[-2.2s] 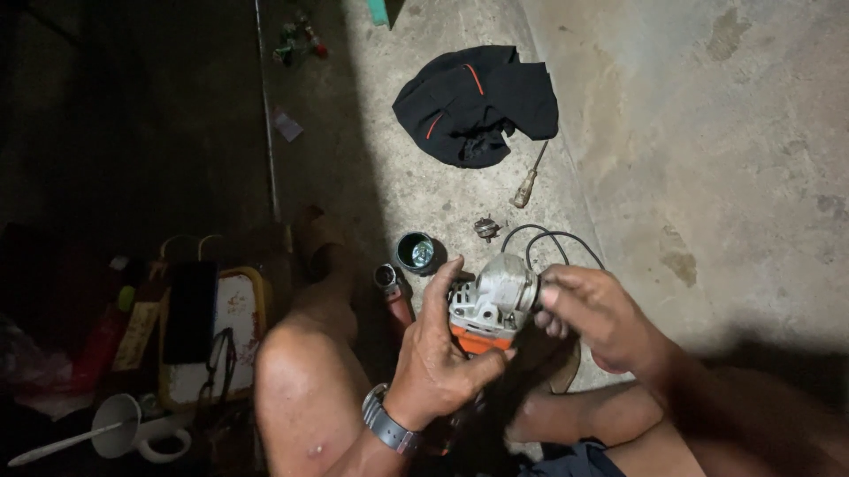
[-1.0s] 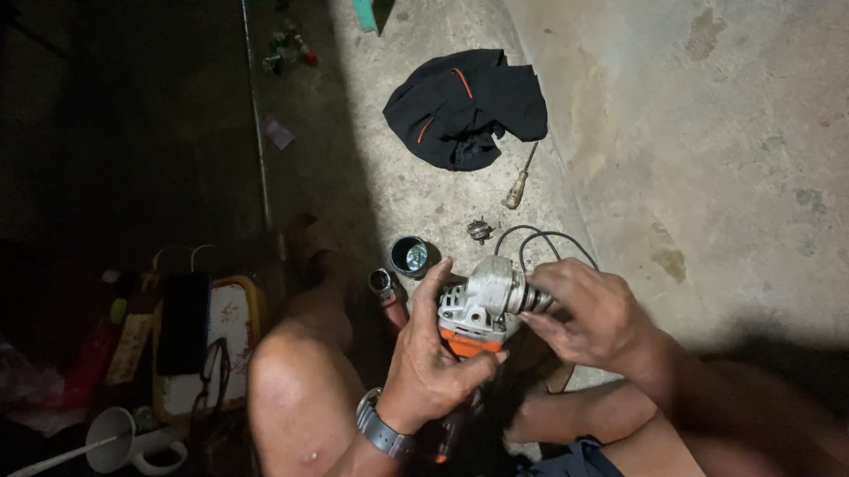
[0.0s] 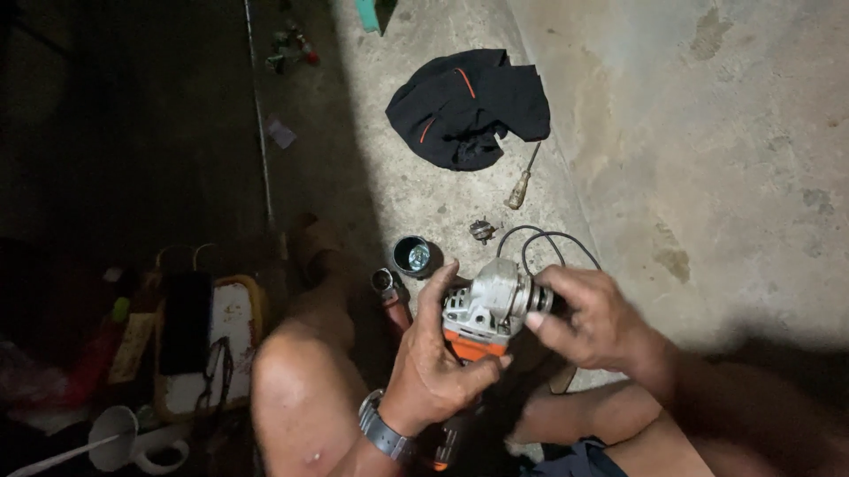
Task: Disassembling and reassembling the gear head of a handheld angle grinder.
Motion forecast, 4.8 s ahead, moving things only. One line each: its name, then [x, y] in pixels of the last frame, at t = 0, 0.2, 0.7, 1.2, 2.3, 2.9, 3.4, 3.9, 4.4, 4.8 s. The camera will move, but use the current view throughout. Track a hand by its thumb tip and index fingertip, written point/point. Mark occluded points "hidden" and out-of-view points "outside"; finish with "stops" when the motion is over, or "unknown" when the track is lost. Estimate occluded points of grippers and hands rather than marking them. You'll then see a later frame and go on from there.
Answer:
orange angle grinder: [476, 342] [476, 341] [478, 344] [475, 347] [476, 340] [469, 339] [486, 340] [501, 330] [515, 343] [500, 342]
left hand: [503, 361]/[452, 264] [496, 361]/[450, 263] [502, 364]/[454, 264] [486, 368]/[450, 267] [493, 361]/[450, 262] [499, 356]/[443, 258] [490, 344]/[452, 281] [531, 329]/[459, 270] [549, 379]/[485, 276] [533, 369]/[472, 281]
right hand: [531, 314]/[537, 301] [535, 298]/[526, 319] [534, 309]/[534, 299] [533, 304]/[532, 331] [551, 285]/[531, 300] [532, 319]/[552, 269] [573, 278]/[528, 278] outside/[452, 438] [506, 415]/[494, 365] [527, 405]/[514, 404]

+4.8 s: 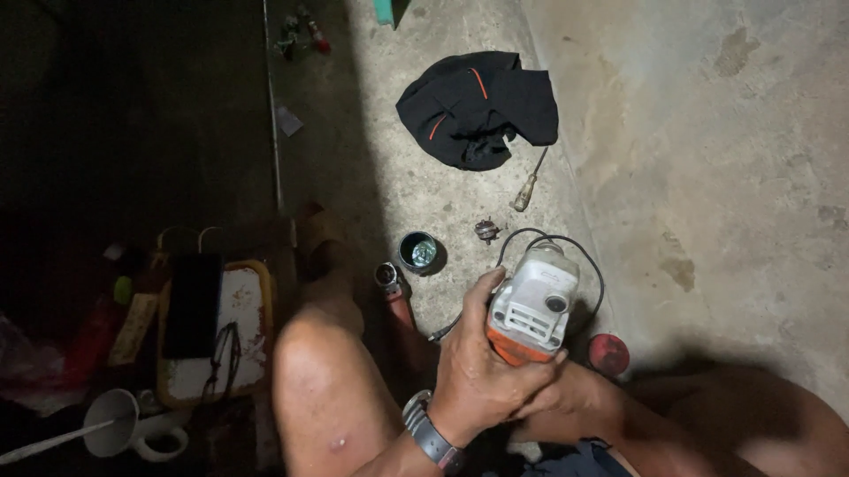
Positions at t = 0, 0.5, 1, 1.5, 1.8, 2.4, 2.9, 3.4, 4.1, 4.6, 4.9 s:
orange angle grinder: [527, 334] [535, 358] [532, 366] [523, 361] [527, 367] [522, 374] [521, 374] [520, 377] [518, 374] [523, 374] [517, 370]
left hand: [560, 361]/[500, 273] [562, 386]/[515, 289] [562, 400]/[514, 288] [551, 395]/[511, 280] [545, 400]/[521, 279] [529, 383]/[523, 274] [525, 384]/[534, 275] [523, 387]/[539, 292] [520, 383]/[545, 309] [524, 388]/[542, 293] [518, 387]/[534, 298]
right hand: [522, 404]/[509, 402] [595, 270]/[560, 298] [602, 316]/[573, 285] [593, 324]/[572, 284] [592, 311]/[571, 295] [581, 313]/[566, 285] [574, 330]/[576, 275] [581, 332]/[590, 299] [574, 335]/[582, 290] [575, 324]/[587, 284] [569, 321]/[579, 276]

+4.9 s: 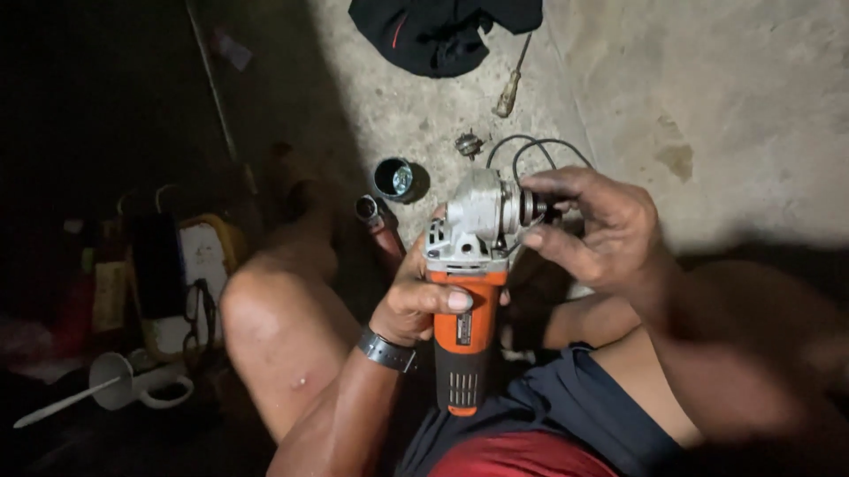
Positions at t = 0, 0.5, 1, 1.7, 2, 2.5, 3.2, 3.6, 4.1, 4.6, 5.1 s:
orange angle grinder: [467, 294] [330, 276] [316, 233] [335, 233] [343, 237] [419, 279] [463, 279] [457, 277] [459, 281] stops
round metal flange nut: hidden hidden hidden hidden hidden [534, 165] [528, 174] [522, 180] [524, 183] [535, 193] [529, 187]
left hand: [466, 312]/[485, 214] [284, 294]/[338, 203] [285, 243]/[322, 183] [316, 245]/[364, 196] [320, 238]/[367, 187] [400, 280]/[452, 231] [445, 279]/[499, 251] [448, 279]/[493, 255] [454, 284]/[481, 216] [461, 289]/[477, 202] [458, 283]/[475, 188]
right hand: [521, 234]/[530, 181] [498, 213]/[499, 222] [450, 167]/[454, 175] [463, 172]/[469, 171] [496, 208]/[503, 205] [544, 176]/[541, 142] [540, 171]/[532, 150] [532, 177]/[527, 154] [532, 202]/[526, 162] [545, 163]/[549, 214] [545, 184]/[527, 167]

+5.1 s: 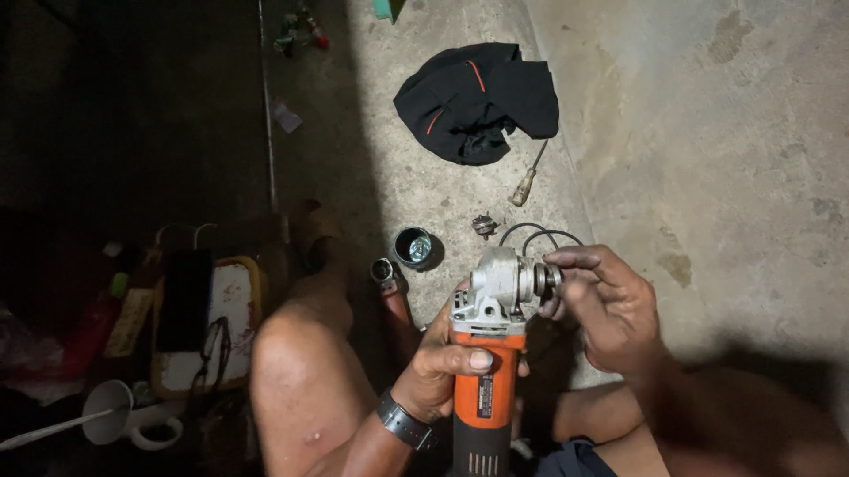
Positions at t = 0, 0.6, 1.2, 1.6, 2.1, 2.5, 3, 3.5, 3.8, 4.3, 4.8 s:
round metal flange nut: [552, 281] [560, 289] [561, 289] [561, 288] [557, 291] [553, 283] [557, 283] [564, 297] [564, 297] [560, 291] [570, 292]
right hand: [567, 281]/[551, 263] [570, 284]/[562, 295] [604, 265]/[579, 249] [577, 303]/[572, 261] [565, 293]/[556, 294] [557, 290]/[571, 314] [556, 308]/[563, 261] [571, 311]/[566, 277] [580, 259]/[555, 295] [572, 284]/[578, 319] [559, 315]/[564, 273]

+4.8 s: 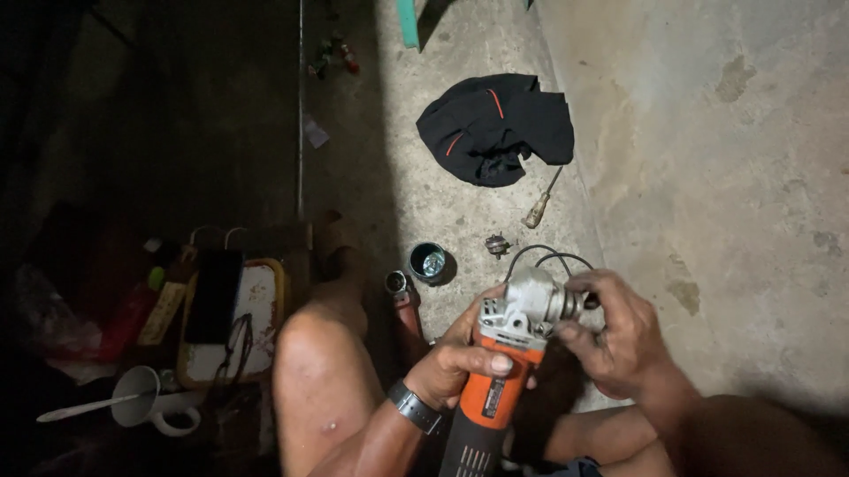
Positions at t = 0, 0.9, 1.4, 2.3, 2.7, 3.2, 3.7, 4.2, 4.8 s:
round metal flange nut: [578, 306] [573, 309] [561, 306] [573, 315] [572, 315] [578, 318] [571, 315] [578, 324] [579, 324]
left hand: [504, 366]/[516, 293] [503, 371]/[523, 289] [501, 367]/[520, 291] [495, 374]/[517, 293] [500, 375]/[519, 292] [504, 376]/[521, 292] [500, 375]/[516, 292] [506, 380]/[527, 293] [512, 388]/[519, 285]
right hand: [567, 326]/[573, 289] [589, 296]/[583, 325] [567, 296]/[575, 332] [563, 335]/[571, 301] [573, 335]/[569, 292] [571, 341]/[574, 297] [562, 335]/[567, 299] [566, 347]/[569, 303] [583, 331]/[563, 336]

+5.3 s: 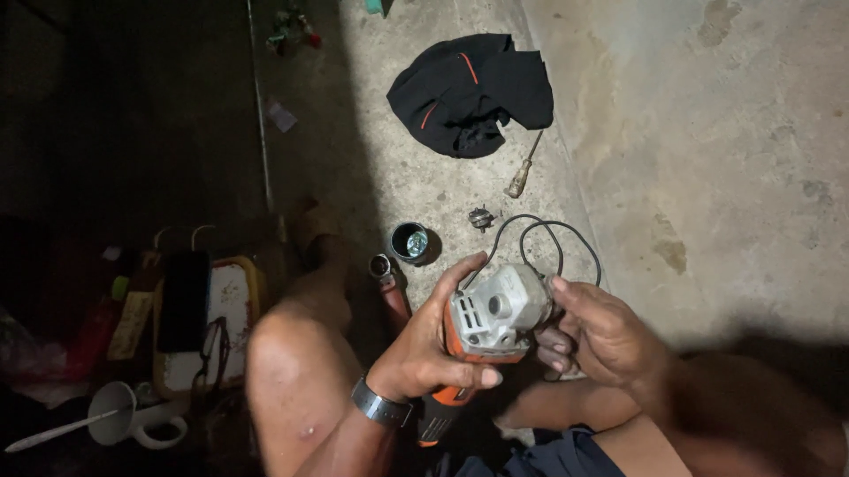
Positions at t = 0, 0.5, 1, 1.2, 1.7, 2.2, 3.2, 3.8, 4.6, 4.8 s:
orange angle grinder: [480, 350] [480, 366] [481, 362] [480, 362] [481, 363] [479, 360] [480, 358] [488, 334] [627, 427] [647, 436]
round metal flange nut: [562, 305] [560, 308] [559, 310] [559, 310] [552, 305] [551, 295] [553, 297] [537, 310] [682, 446] [705, 450]
left hand: [493, 378]/[485, 257] [483, 380]/[506, 272] [484, 377]/[499, 269] [484, 382]/[501, 269] [483, 377]/[500, 268] [481, 366]/[501, 264] [485, 374]/[500, 262] [501, 339]/[487, 272] outside/[662, 391] outside/[680, 400]
right hand: [553, 282]/[528, 319] [541, 333]/[553, 288] [554, 301]/[524, 317] [550, 328]/[542, 312] [558, 305]/[546, 321] [547, 324]/[564, 268] [556, 321]/[559, 282] [534, 322]/[543, 290] [676, 468]/[708, 443] [698, 474]/[731, 445]

